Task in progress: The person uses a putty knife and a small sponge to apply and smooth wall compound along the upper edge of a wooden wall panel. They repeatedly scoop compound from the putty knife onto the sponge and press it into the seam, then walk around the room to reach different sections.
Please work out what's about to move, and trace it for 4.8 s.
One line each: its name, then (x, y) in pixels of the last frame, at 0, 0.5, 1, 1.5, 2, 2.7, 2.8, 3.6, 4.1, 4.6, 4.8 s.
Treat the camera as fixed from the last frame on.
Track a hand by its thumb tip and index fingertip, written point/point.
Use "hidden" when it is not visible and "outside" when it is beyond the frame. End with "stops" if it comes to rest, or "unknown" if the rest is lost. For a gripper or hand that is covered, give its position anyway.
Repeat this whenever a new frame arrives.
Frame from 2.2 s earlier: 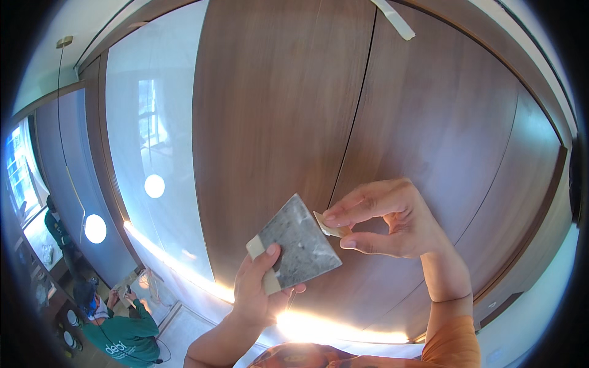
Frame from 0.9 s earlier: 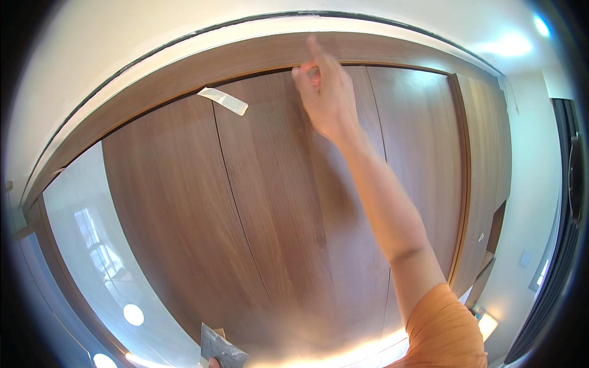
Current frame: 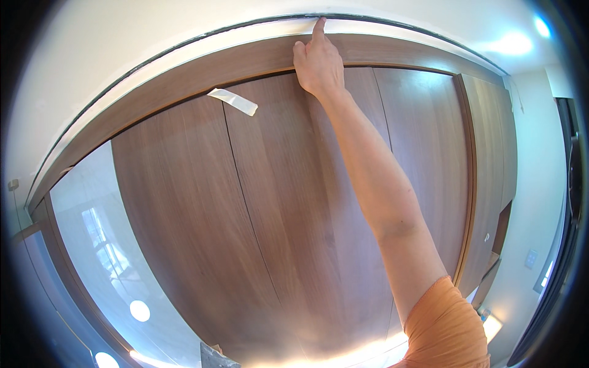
wide metal putty knife with a pale grip: (217, 358) (219, 360) (222, 362) (229, 361) (287, 350) hidden hidden hidden hidden hidden hidden
left hand: outside outside outside outside (282, 367)/(277, 359) (337, 359)/(319, 356) (349, 363)/(328, 361) outside outside outside outside
right hand: (301, 46)/(328, 25) (303, 50)/(317, 28) (309, 48)/(327, 23) (311, 81)/(314, 48) (336, 334)/(315, 323) (412, 312)/(410, 309) (415, 310)/(415, 309) (411, 309)/(411, 305) (404, 317)/(405, 313) (402, 317)/(402, 315) (410, 304)/(402, 309)

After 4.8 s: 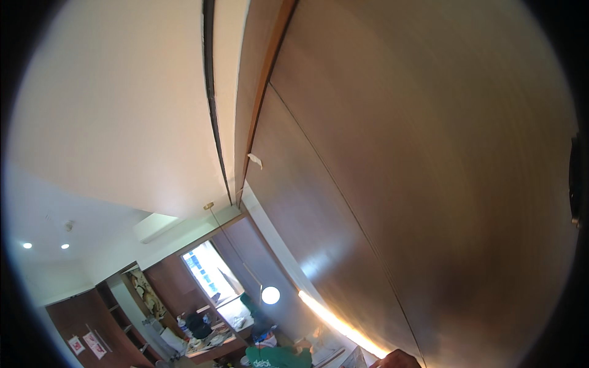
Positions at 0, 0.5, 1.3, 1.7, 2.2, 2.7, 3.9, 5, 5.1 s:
wide metal putty knife with a pale grip: hidden (404, 356) outside outside outside outside outside outside outside
left hand: outside/(242, 362) (275, 353)/(283, 343) (320, 343)/(333, 333) (321, 345)/(339, 338) (314, 355)/(332, 354) outside outside outside outside
right hand: (387, 366)/(384, 362) outside/(414, 366) outside outside/(430, 367) outside/(361, 361) outside/(372, 357) outside/(290, 361) (275, 367)/outside outside

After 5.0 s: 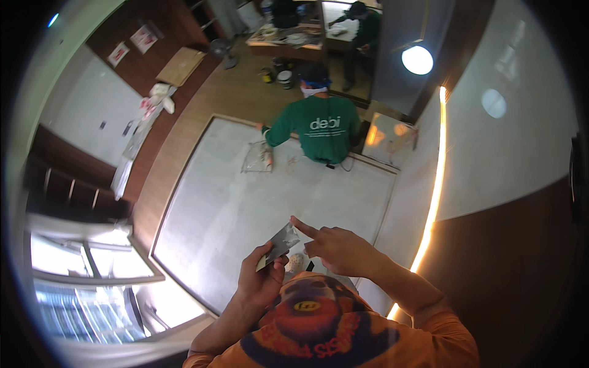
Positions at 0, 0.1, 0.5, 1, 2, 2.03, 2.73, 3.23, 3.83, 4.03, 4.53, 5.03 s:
wide metal putty knife with a pale grip: (279, 245) (274, 249) (234, 286) (205, 332) (208, 348) (208, 348) (202, 340) (177, 346) (191, 353) (196, 354) (198, 345) (188, 338)
small flat yellow spreader: hidden hidden hidden (226, 323) (209, 335) (210, 335) (218, 330) (204, 327) (194, 341) stops
left hand: (267, 242)/(276, 245) (262, 247)/(271, 251) (224, 287)/(231, 286) (194, 331)/(196, 328) (198, 344)/(205, 341) (197, 345)/(204, 341) (192, 341)/(197, 333) (183, 354)/(178, 344) (200, 355)/(184, 352) (210, 355)/(191, 357) (213, 349)/(196, 344) (196, 343)/(186, 334)
right hand: (326, 258)/(317, 257) (323, 259)/(314, 259) (300, 286)/(285, 284) (233, 328)/(222, 318) (206, 332)/(203, 329) (207, 333)/(204, 330) (216, 329)/(212, 323) (206, 329)/(199, 321) (194, 341)/(192, 336) stops

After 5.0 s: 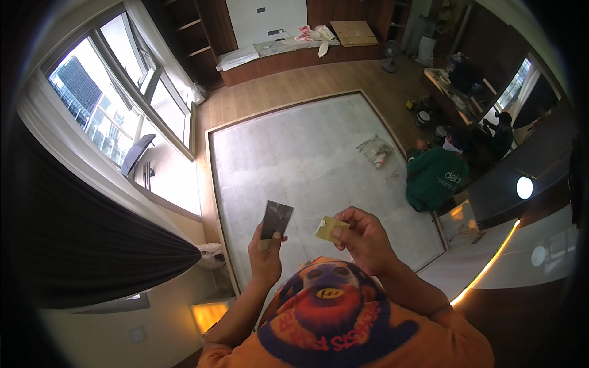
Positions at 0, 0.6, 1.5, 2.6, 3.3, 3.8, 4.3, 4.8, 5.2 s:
wide metal putty knife with a pale grip: (275, 224) (307, 236) (312, 249) (311, 254) (313, 251) (308, 252) stops
small flat yellow spreader: (331, 230) (330, 224) (359, 222) (358, 236) (353, 239) (348, 239) stops
left hand: (280, 236)/(279, 217) (290, 241)/(302, 224) (297, 254)/(306, 241) (298, 259)/(310, 247) (299, 255)/(310, 241) (297, 257)/(307, 240) stops
right hand: (334, 228)/(334, 223) (342, 232)/(336, 227) (359, 235)/(364, 209) (365, 239)/(368, 229) (354, 244)/(358, 237) (350, 244)/(354, 237) stops

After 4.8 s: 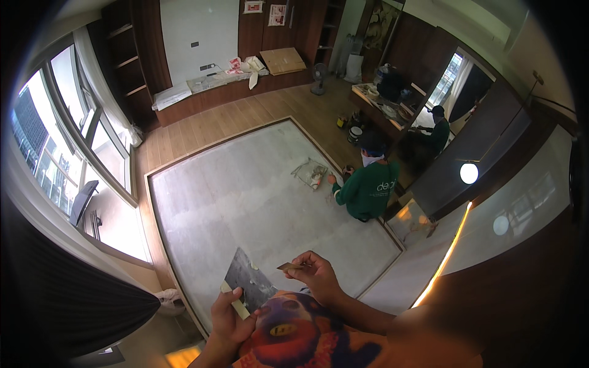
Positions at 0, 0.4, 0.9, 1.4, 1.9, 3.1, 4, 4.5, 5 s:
wide metal putty knife with a pale grip: (248, 282) (247, 281) (249, 281) (249, 281) (251, 272) hidden (223, 252) (231, 175) (234, 128)
small flat yellow spreader: (289, 268) (289, 266) (292, 265) (293, 264) (298, 250) (266, 271) (230, 229) (255, 150) (251, 112)
left hand: (237, 292)/(245, 273) (236, 289)/(244, 274) (239, 291)/(246, 274) (238, 289)/(244, 272) (242, 281)/(243, 262) (230, 283)/(224, 262) (213, 260)/(218, 239) (226, 178)/(231, 174) (223, 126)/(234, 125)
right hand: (292, 271)/(294, 265) (292, 269)/(294, 264) (294, 268)/(297, 264) (295, 268)/(298, 263) (301, 256)/(302, 246) (269, 276)/(264, 266) (245, 234)/(229, 227) (261, 153)/(257, 152) (257, 110)/(251, 113)

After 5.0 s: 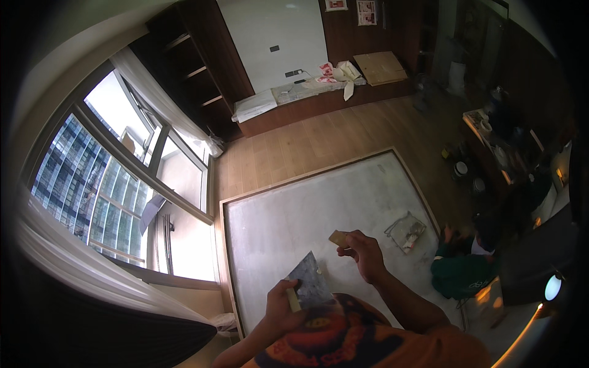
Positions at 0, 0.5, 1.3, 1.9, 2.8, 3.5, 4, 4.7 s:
wide metal putty knife with a pale grip: (307, 283) (303, 174) (356, 86) (389, 62) (456, 81) (431, 84) (439, 90) (475, 110)
small flat yellow spreader: (340, 238) (386, 213) hidden hidden (453, 151) (466, 152) (471, 152) (498, 176)
left hand: (291, 280)/(310, 275) (294, 167)/(306, 171) (352, 80)/(357, 86) (387, 57)/(391, 61) (458, 79)/(460, 83) (432, 80)/(434, 84) (438, 87)/(442, 90) (475, 106)/(476, 109)
right hand: (349, 238)/(340, 237) (383, 216)/(387, 212) (395, 169)/(402, 170) (405, 184)/(411, 187) (448, 149)/(455, 153) (403, 175)/(403, 180) (468, 151)/(472, 154) (497, 175)/(498, 177)

